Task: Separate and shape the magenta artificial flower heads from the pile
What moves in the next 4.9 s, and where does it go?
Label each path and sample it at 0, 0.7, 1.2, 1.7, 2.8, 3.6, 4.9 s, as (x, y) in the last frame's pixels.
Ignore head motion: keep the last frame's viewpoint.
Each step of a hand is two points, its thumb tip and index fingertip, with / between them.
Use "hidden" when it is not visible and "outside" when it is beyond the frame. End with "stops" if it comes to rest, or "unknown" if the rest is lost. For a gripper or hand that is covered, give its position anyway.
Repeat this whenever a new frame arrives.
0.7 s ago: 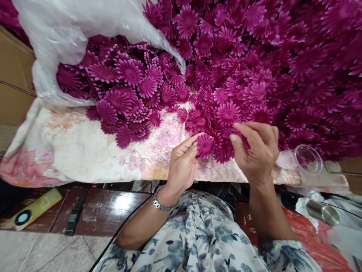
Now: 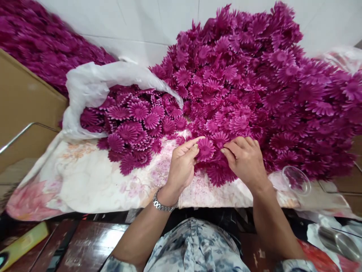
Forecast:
left hand: (203, 147)/(204, 137) (205, 149)/(205, 139) (207, 147)/(206, 139) (201, 146)/(200, 136) (206, 148)/(204, 153) (204, 147)/(204, 153) (207, 149)/(204, 159)
right hand: (224, 147)/(225, 148) (219, 142)/(217, 146) (209, 151)/(211, 144) (223, 140)/(224, 140) (207, 150)/(206, 147) (214, 144)/(215, 136) (219, 141)/(220, 145)

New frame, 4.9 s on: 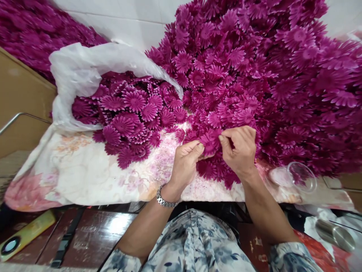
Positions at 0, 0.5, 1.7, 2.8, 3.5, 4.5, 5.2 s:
left hand: (209, 144)/(205, 154) (210, 144)/(208, 153) (209, 145)/(207, 155) (209, 144)/(202, 157) (210, 145)/(211, 154) (209, 146)/(206, 142) (211, 147)/(208, 149)
right hand: (222, 135)/(223, 139) (208, 143)/(211, 144) (221, 135)/(222, 140) (224, 136)/(221, 140) (210, 144)/(212, 146) (210, 145)/(212, 143) (218, 143)/(215, 141)

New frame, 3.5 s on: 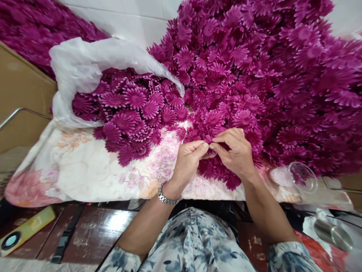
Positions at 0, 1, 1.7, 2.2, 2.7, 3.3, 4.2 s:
left hand: (211, 144)/(211, 152) (210, 144)/(207, 141) (212, 145)/(209, 147) (208, 143)/(203, 155) (204, 147)/(196, 160) (205, 143)/(205, 143) (204, 146)/(208, 148)
right hand: (211, 142)/(213, 144) (211, 143)/(213, 142) (219, 141)/(216, 139) (210, 145)/(210, 142) (216, 142)/(213, 143) (214, 144)/(217, 138) (211, 148)/(211, 138)

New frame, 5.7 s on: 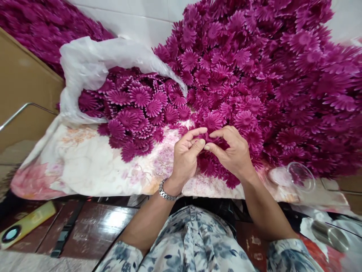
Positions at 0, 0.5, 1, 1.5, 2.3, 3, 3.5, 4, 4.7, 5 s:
stack of magenta fabric flower layers: (206, 141) (209, 140) (212, 141) (209, 146) (212, 140) (215, 145) (214, 147) (214, 145) (218, 141) (217, 141)
left hand: (208, 139)/(206, 129) (207, 142)/(205, 129) (213, 146)/(210, 139) (207, 142)/(205, 143) (208, 143)/(205, 144) (212, 147)/(212, 147) (216, 151)/(209, 155) (212, 150)/(206, 156) (216, 149)/(213, 150) (219, 150)/(214, 151)
right hand: (207, 143)/(210, 137) (209, 143)/(214, 137) (214, 142)/(214, 131) (224, 138)/(215, 123) (225, 137)/(227, 122) (220, 140)/(228, 153) (226, 136)/(221, 141) (225, 138)/(223, 138) (219, 147)/(221, 142) (220, 142)/(221, 144)

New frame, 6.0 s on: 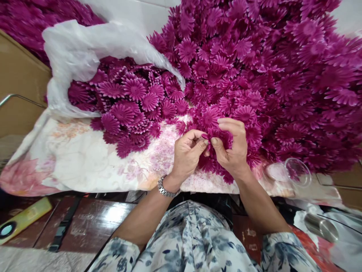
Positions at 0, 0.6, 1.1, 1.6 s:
right hand: (213, 139)/(217, 129) (241, 124)/(239, 118) (212, 144)/(214, 141) (216, 139)/(217, 144)

